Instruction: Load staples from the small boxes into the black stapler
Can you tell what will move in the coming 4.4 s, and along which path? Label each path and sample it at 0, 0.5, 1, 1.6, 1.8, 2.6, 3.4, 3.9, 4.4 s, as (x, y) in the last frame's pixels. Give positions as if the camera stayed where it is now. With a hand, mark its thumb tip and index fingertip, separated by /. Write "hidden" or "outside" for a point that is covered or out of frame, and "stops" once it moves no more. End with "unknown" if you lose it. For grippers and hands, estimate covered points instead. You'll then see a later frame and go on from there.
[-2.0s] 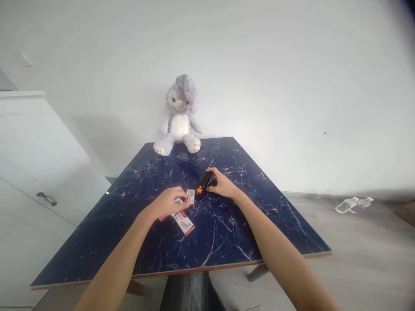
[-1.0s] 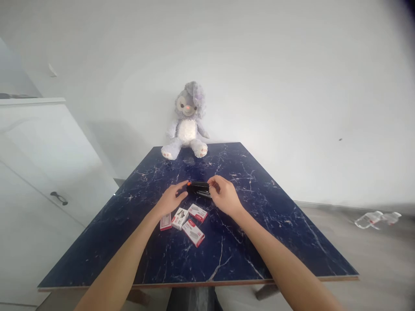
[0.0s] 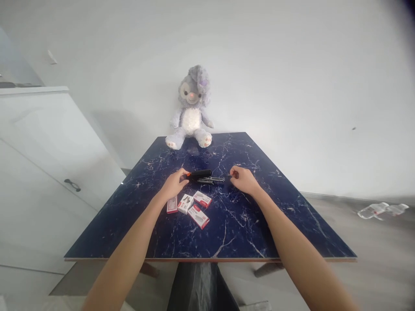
black stapler with orange button: (202, 176) (201, 177) (212, 179) stops
red and white staple box: (198, 216) (195, 216) (200, 193) (197, 178) (199, 178) (196, 177) (199, 181) stops
left hand: (187, 180)/(189, 174) (190, 180)/(188, 165) (184, 173)/(187, 167) (190, 175)/(193, 173) (192, 177)/(195, 173) (189, 172)/(193, 166) (200, 186)/(200, 178) (200, 185)/(201, 177) (198, 182)/(199, 176)
right hand: (235, 179)/(231, 177) (194, 214)/(200, 210) (206, 198)/(201, 189) (207, 185)/(204, 172) (206, 184)/(205, 172) (207, 183)/(207, 173) (216, 174)/(210, 174) (214, 175)/(216, 175) (209, 181)/(206, 177)

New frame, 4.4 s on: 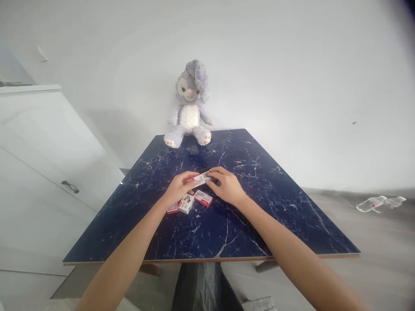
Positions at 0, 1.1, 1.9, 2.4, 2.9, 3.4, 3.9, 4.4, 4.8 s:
black stapler with orange button: (212, 178) (212, 178) (212, 178) (212, 178) (206, 175) (201, 175) (200, 178) stops
red and white staple box: (198, 180) (197, 176) (194, 181) (198, 188) (203, 213) stops
left hand: (199, 182)/(200, 175) (194, 176)/(192, 172) (200, 186)/(198, 170) (205, 193)/(199, 183) (197, 180)/(198, 177) (192, 182)/(194, 172) stops
right hand: (210, 180)/(206, 176) (210, 175)/(208, 174) (203, 186)/(204, 185) (221, 167)/(218, 167) (223, 166)/(220, 165) (226, 166)/(223, 165) (217, 176)/(216, 175) (216, 180)/(215, 181) (216, 180)/(215, 180)

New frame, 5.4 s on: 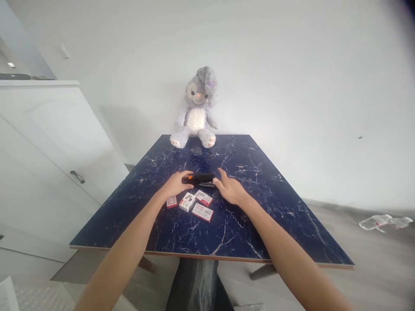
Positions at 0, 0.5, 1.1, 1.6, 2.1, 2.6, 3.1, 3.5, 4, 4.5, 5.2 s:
black stapler with orange button: (201, 180) (204, 173) (205, 176) (211, 179) (211, 177) (211, 178) (212, 177) (212, 175) (213, 184) stops
red and white staple box: (202, 212) (202, 212) (202, 212) (202, 212) (201, 209) (198, 201) (211, 199) (210, 198) (206, 193) (205, 192) (214, 196)
red and white staple box: (171, 201) (171, 201) (171, 201) (171, 201) (171, 201) (171, 201) (171, 201) (171, 201) (171, 201) (171, 201) (170, 190)
small white box with black picture: (187, 202) (187, 202) (187, 202) (192, 198) (190, 195) (187, 191) (184, 188) stops
left hand: (193, 185)/(194, 173) (200, 185)/(200, 175) (201, 185)/(199, 169) (194, 209)/(202, 186) (205, 212)/(208, 183) (204, 208)/(205, 196) (218, 207)/(214, 200) (213, 209)/(206, 198) (208, 203)/(202, 195) (210, 205)/(206, 190) (177, 195)/(167, 176)
right hand: (215, 178)/(218, 169) (198, 191)/(202, 168) (212, 180)/(219, 164) (210, 180)/(215, 164) (210, 187)/(211, 167) (208, 186)/(210, 168) (210, 186)/(211, 169) (207, 183)/(214, 167) (211, 178)/(213, 170) stops

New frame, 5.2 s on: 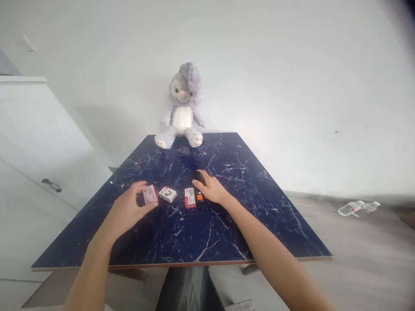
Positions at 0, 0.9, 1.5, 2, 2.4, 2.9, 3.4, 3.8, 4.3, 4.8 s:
black stapler with orange button: (199, 186) (201, 185) (200, 187) (203, 182) (233, 165) (251, 162) (249, 168) stops
red and white staple box: (150, 195) (190, 194) (190, 194) (195, 191) (225, 171) (239, 169) stops
small white box with black picture: (168, 194) (170, 192) (188, 183) (193, 182) (221, 165) (234, 162) stops
left hand: (158, 200)/(148, 180) (173, 196)/(166, 187) (185, 189)/(190, 175) (194, 207)/(196, 172) (220, 187)/(219, 160) (234, 182)/(230, 158) (174, 169)/(170, 175) (173, 169)/(169, 174) (171, 170)/(168, 174) (170, 172)/(167, 176)
right hand: (195, 180)/(197, 171) (194, 180)/(195, 175) (194, 180)/(195, 175) (199, 176)/(202, 169) (237, 158)/(237, 162) (259, 160)/(258, 159) (218, 167)/(216, 166) (212, 167)/(211, 168) (217, 171)/(217, 171) (208, 175)/(211, 178)

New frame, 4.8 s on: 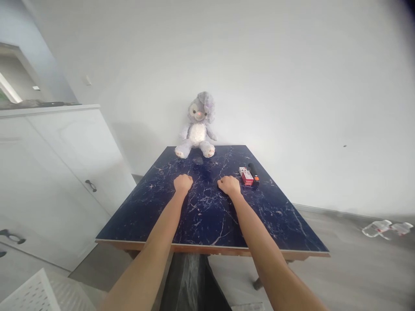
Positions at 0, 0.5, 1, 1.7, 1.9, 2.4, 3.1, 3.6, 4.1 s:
left hand: (189, 176)/(186, 180) (188, 175)/(186, 180) (190, 175)/(188, 180) (192, 175)/(190, 180) (193, 174)/(191, 175) (193, 172)/(190, 167) (187, 174)/(185, 162) (185, 172)/(187, 167) (183, 174)/(183, 164)
right hand: (221, 180)/(222, 183) (219, 181)/(222, 184) (219, 182)/(221, 185) (220, 180)/(222, 184) (223, 177)/(224, 180) (235, 183)/(235, 170) (213, 177)/(210, 179) (220, 176)/(215, 170) (226, 176)/(223, 166)

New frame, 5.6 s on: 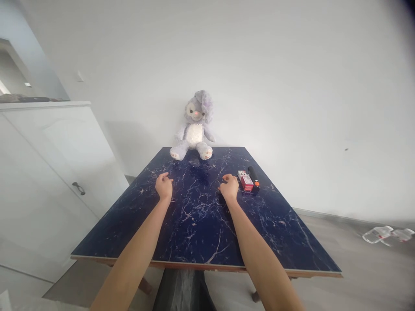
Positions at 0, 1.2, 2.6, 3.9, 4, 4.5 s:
black stapler with orange button: (254, 179) (221, 171) (172, 173) (168, 175) (168, 175) (172, 179)
red and white staple box: (247, 181) (219, 179) (166, 179) hidden hidden (163, 182)
small white box with black picture: (242, 175) (215, 173) (164, 173) (163, 172) (164, 173) (170, 177)
right hand: (225, 186)/(222, 179) (224, 174)/(226, 174) (176, 180)/(178, 180) (169, 189)/(168, 183) (171, 185)/(168, 182) (183, 181)/(181, 171)

